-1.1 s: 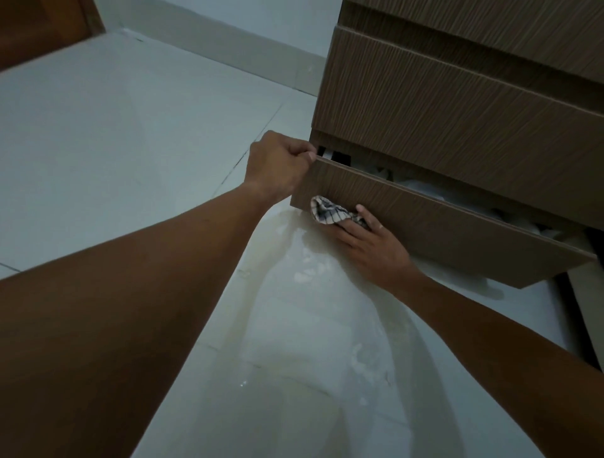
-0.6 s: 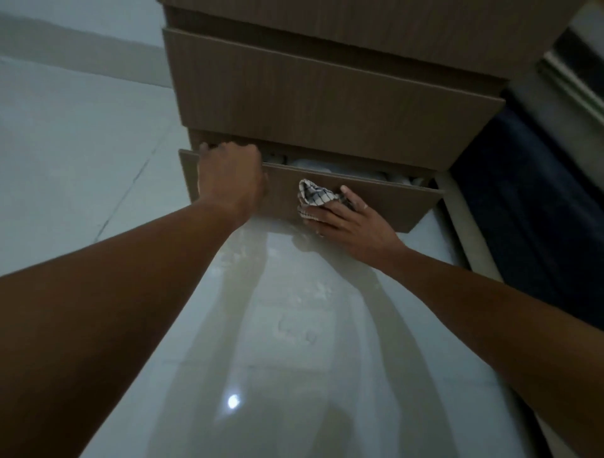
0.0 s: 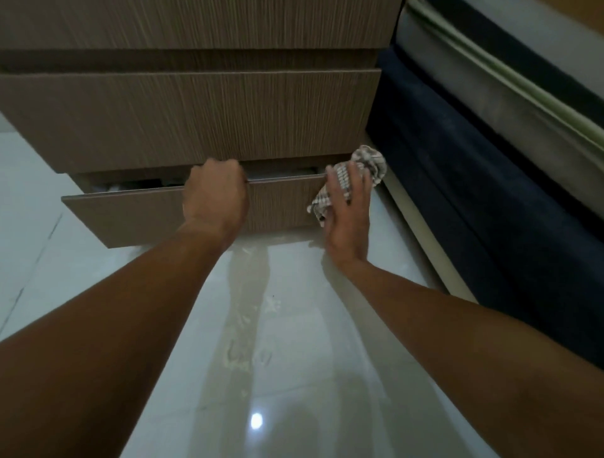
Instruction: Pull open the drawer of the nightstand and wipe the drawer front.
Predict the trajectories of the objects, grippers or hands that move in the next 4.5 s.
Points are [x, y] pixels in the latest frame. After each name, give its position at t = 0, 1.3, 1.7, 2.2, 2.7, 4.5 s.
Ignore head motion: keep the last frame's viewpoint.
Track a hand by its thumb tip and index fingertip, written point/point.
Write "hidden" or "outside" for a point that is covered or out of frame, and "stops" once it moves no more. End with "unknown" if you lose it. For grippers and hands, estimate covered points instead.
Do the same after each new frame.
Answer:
checkered cloth: [349, 181] [347, 188] [261, 187] [204, 198] [179, 221] [229, 219]
brown wooden drawer: [222, 210] [218, 211] [206, 212] [202, 209] [192, 213] [211, 202]
left hand: [236, 177]/[236, 191] [213, 179]/[217, 173] [154, 185]/[155, 191] [93, 191]/[96, 195] [93, 206]/[98, 198] [112, 211]/[125, 177]
right hand: [336, 208]/[332, 167] [331, 189]/[358, 165] [240, 209]/[216, 176] [204, 208]/[208, 172] [210, 243]/[174, 232] [229, 216]/[231, 225]

